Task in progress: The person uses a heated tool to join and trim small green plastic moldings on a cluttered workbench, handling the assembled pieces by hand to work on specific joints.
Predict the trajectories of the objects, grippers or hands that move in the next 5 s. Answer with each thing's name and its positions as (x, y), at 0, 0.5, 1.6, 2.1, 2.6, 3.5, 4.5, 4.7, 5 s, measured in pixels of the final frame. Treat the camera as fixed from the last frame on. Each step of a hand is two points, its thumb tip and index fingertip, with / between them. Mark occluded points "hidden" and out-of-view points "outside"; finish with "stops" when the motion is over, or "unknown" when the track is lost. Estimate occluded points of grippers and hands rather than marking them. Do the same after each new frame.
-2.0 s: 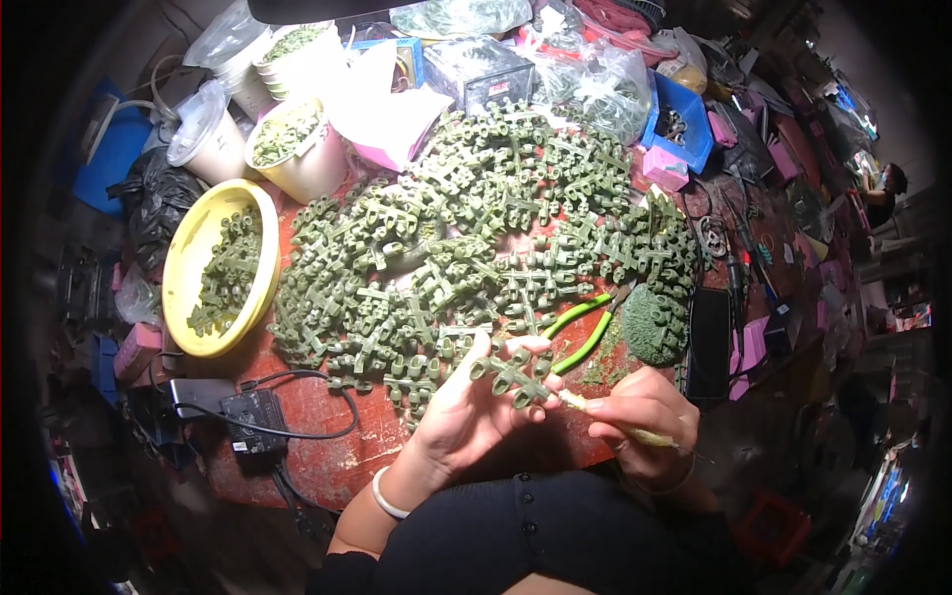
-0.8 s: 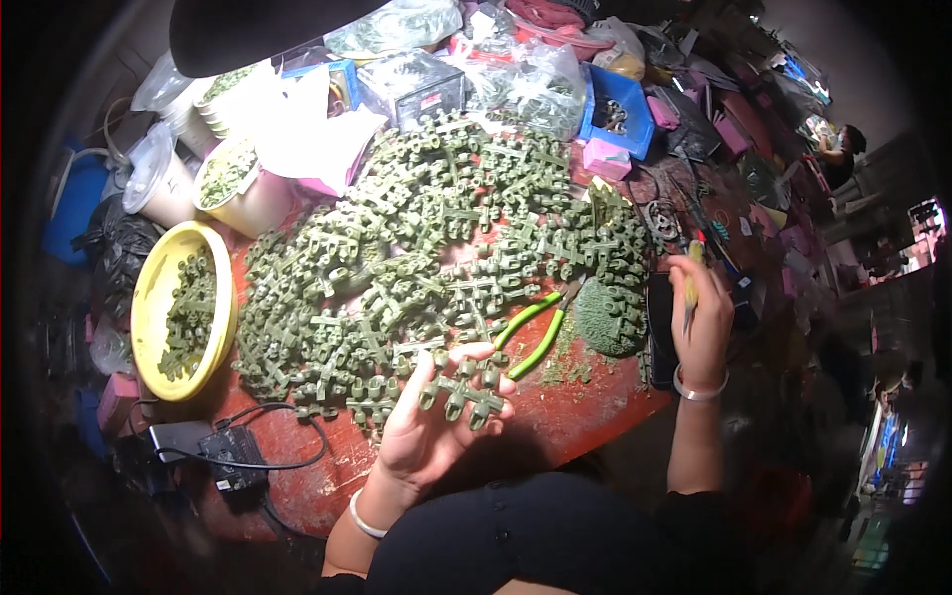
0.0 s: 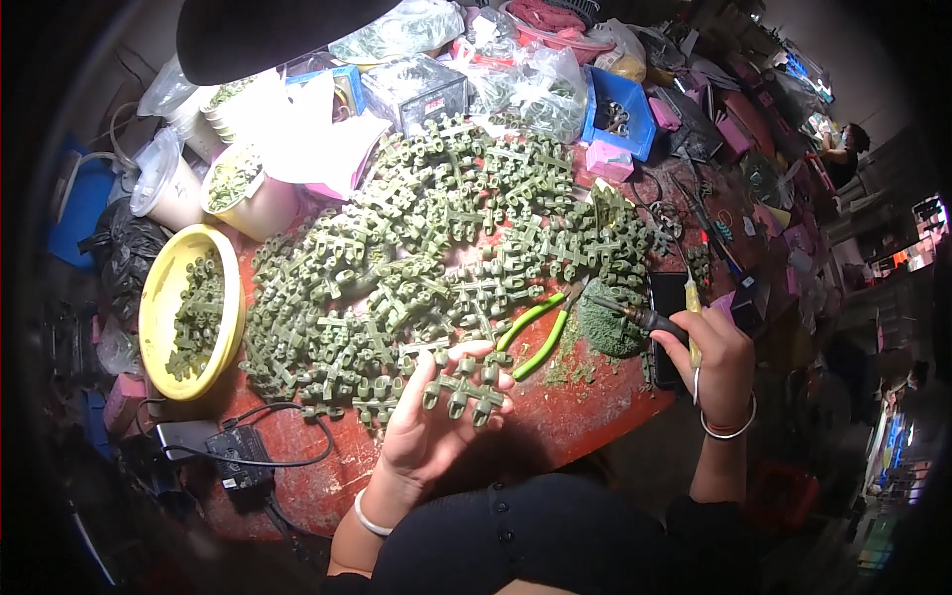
yellow-handled craft knife: (693, 320) (693, 325) (651, 364) (641, 371) (640, 371) (641, 371) (701, 258) (698, 275) (576, 390)
black soldering iron: (654, 320) (655, 326) (567, 396) (553, 395) (549, 394) (555, 394) (688, 251) (672, 251) (672, 251)
left hand: (415, 349)/(483, 347) (419, 352)/(485, 344) (415, 349)/(469, 347) (422, 349)/(490, 350) (421, 351)/(484, 352) (421, 350)/(494, 351) (416, 349)/(477, 333) (432, 348)/(491, 335) (441, 352)/(501, 342)
right hand: (662, 338)/(679, 324) (656, 344)/(677, 327) (607, 405)/(623, 365) (602, 404)/(614, 371) (601, 403)/(614, 370) (603, 403)/(616, 372) (690, 269)/(696, 253) (688, 267)/(695, 244) (543, 403)/(537, 364)

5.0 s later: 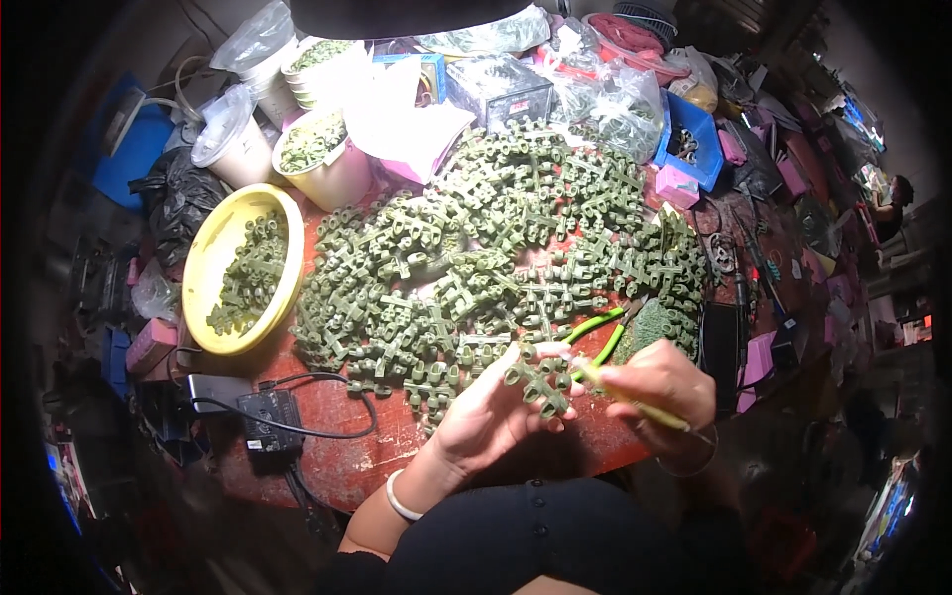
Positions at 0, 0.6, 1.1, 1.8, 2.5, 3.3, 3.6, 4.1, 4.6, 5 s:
green plastic molding: (540, 382) (544, 398) (544, 401) (542, 377) (536, 370) (549, 356) (542, 387) (531, 366) (529, 367) (533, 373)
yellow-handled craft knife: (637, 400) (622, 393) (625, 392) (666, 389) (645, 398) (615, 348) (599, 362) (653, 365) (605, 405) (604, 421)
left hand: (507, 347)/(563, 346) (518, 358)/(565, 363) (523, 360)/(572, 371) (534, 399)/(543, 326) (536, 409)/(509, 307) (536, 400)/(523, 307) (498, 347)/(568, 366) (489, 343)/(541, 325) (491, 343)/(541, 327) (490, 347)/(543, 337)
right hand: (602, 409)/(606, 371) (589, 404)/(589, 370) (593, 402)/(599, 368) (643, 399)/(642, 371) (619, 408)/(619, 379) (583, 372)/(596, 344) (583, 393)/(580, 369) (653, 372)/(628, 340) (575, 407)/(583, 368) (569, 409)/(577, 386)

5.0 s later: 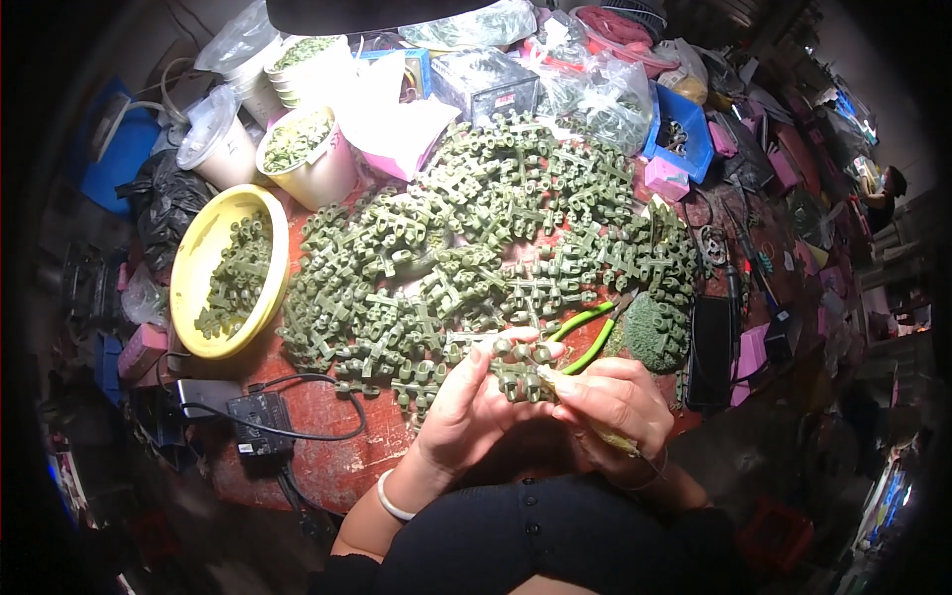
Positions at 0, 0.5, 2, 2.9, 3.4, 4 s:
green plastic molding: (522, 370) (530, 374) (518, 368) (526, 375) (528, 381) (537, 391)
yellow-handled craft knife: (595, 418) (594, 427) (627, 406) (618, 390) stops
left hand: (477, 344)/(531, 333) (506, 360)/(535, 334) (470, 332)/(535, 326) (486, 339)/(540, 335) (486, 338)/(545, 342) (505, 350)/(552, 355)
right hand: (559, 407)/(566, 383) (583, 427)/(565, 407) (595, 421)/(598, 394) (584, 403)/(584, 379) (599, 393)/(597, 371) (591, 401)/(589, 382)

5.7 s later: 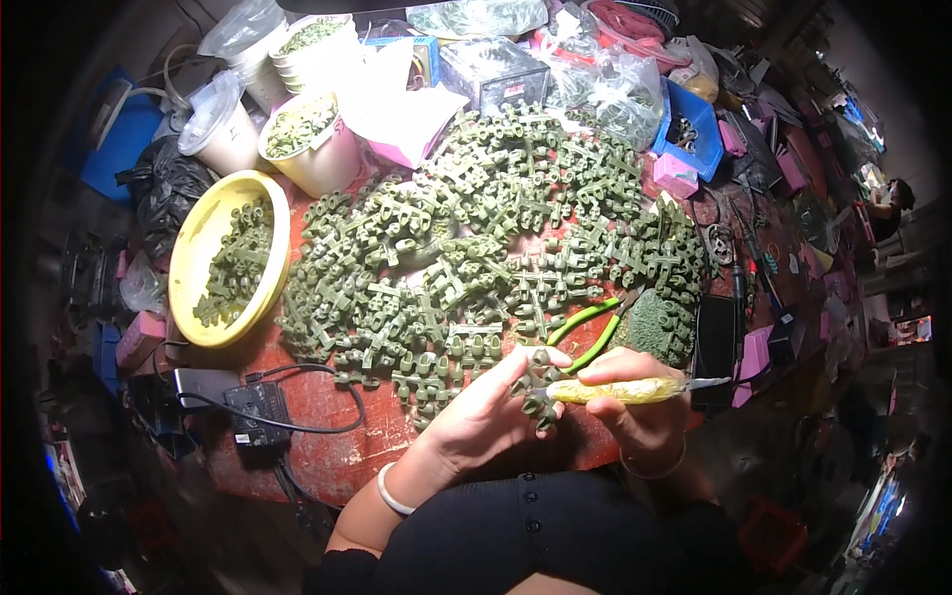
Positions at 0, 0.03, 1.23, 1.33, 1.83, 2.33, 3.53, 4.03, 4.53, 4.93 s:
green plastic molding: (538, 390) (538, 390) (522, 368) (521, 369) (519, 390) (515, 393) (500, 392) (497, 392) (494, 393) hidden
yellow-handled craft knife: (622, 391) (620, 391) (625, 395) (622, 396) (677, 351) (622, 300) (606, 339) (620, 397) (610, 403) (619, 384)
left hand: (520, 353)/(561, 361) (519, 353)/(561, 360) (480, 334)/(532, 335) (482, 332)/(534, 335) (504, 372)/(540, 357) (511, 368)/(526, 366) (540, 377)/(541, 359) (539, 378)/(546, 346) (531, 376)/(542, 345) (539, 378)/(549, 348)
right hand: (587, 403)/(589, 373) (583, 405)/(586, 374) (595, 407)/(598, 381) (593, 410)/(594, 383) (665, 341)/(660, 317) (606, 300)/(608, 281) (585, 357)/(581, 327) (576, 404)/(575, 370) (572, 408)/(571, 377) (579, 388)/(582, 355)

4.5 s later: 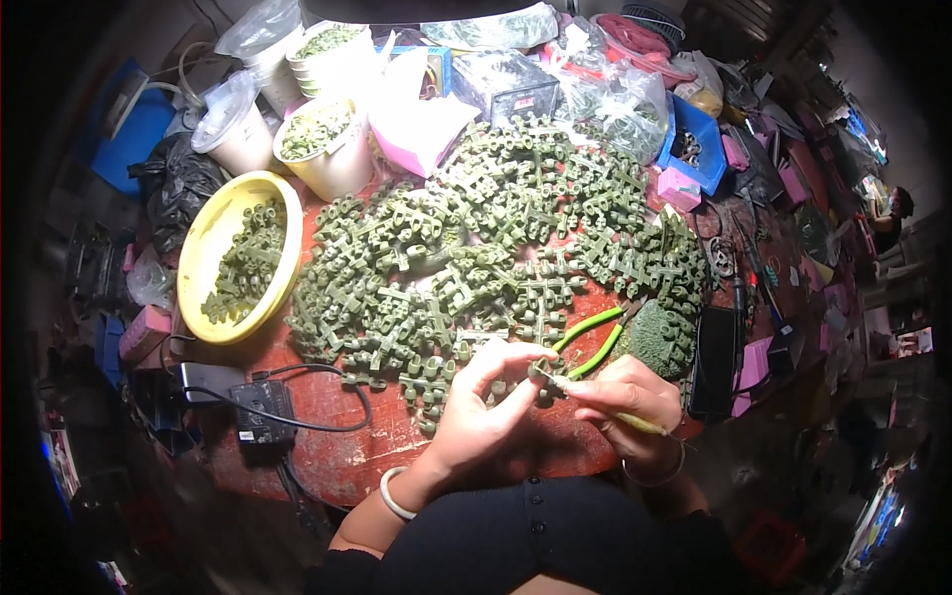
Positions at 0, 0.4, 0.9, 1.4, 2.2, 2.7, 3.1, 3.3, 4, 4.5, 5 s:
green plastic molding: (498, 397) hidden hidden hidden hidden hidden (506, 431) (504, 433) hidden hidden hidden
green plastic molding: (547, 379) (552, 385) (550, 380) (549, 373) (547, 382) (551, 397) (544, 408) (541, 414) (538, 375) (528, 385) (530, 384)
yellow-handled craft knife: (611, 408) (620, 389) (633, 389) (630, 390) (642, 375) (621, 380) (616, 384) (617, 397) (607, 383) (611, 403) (609, 414)
left hand: (535, 381)/(546, 351) (543, 383)/(553, 354) (538, 383)/(549, 362) (531, 378)/(542, 364) (536, 388)/(545, 357) (536, 396)/(539, 364) (534, 398)/(538, 366) (528, 402)/(537, 370) (544, 392)/(548, 364) (542, 384)/(545, 363) (530, 381)/(533, 363)
right hand: (574, 412)/(574, 382) (582, 393)/(585, 360) (594, 393)/(597, 366) (594, 389)/(595, 364) (613, 382)/(606, 359) (603, 386)/(589, 368) (599, 397)/(582, 380) (593, 410)/(584, 389) (572, 387)/(579, 356) (572, 410)/(577, 374) (570, 421)/(571, 385)

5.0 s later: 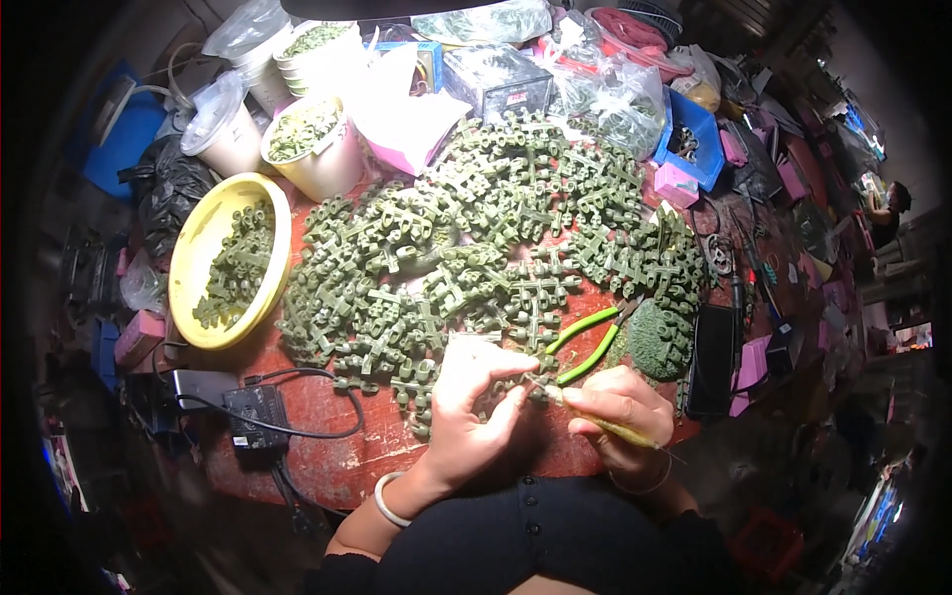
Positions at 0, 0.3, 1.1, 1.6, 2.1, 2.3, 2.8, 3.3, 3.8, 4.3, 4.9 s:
green plastic molding: (525, 387) (526, 387) (524, 380) (524, 382) (526, 382) (526, 380) (542, 368) (536, 374) (528, 381) (532, 384) (536, 389)
yellow-handled craft knife: (605, 419) (606, 417) (626, 407) (629, 396) (632, 382) (629, 378) (614, 368) (620, 371) (625, 391) (631, 398) (626, 405)
left hand: (525, 384)/(528, 366) (533, 390)/(537, 367) (537, 388)/(536, 371) (533, 388)/(536, 367) (531, 392)/(539, 365) (531, 387)/(539, 360) (517, 379)/(540, 345) (500, 363)/(539, 338) (486, 354)/(538, 344) (498, 355)/(540, 351) (512, 364)/(547, 359)
right hand: (565, 425)/(566, 390) (569, 421)/(572, 385) (585, 403)/(593, 372) (583, 399)/(593, 370) (596, 390)/(601, 366) (598, 378)/(598, 349) (583, 369)/(578, 346) (590, 367)/(588, 345) (593, 401)/(590, 378) (594, 409)/(589, 391) (588, 413)/(584, 391)

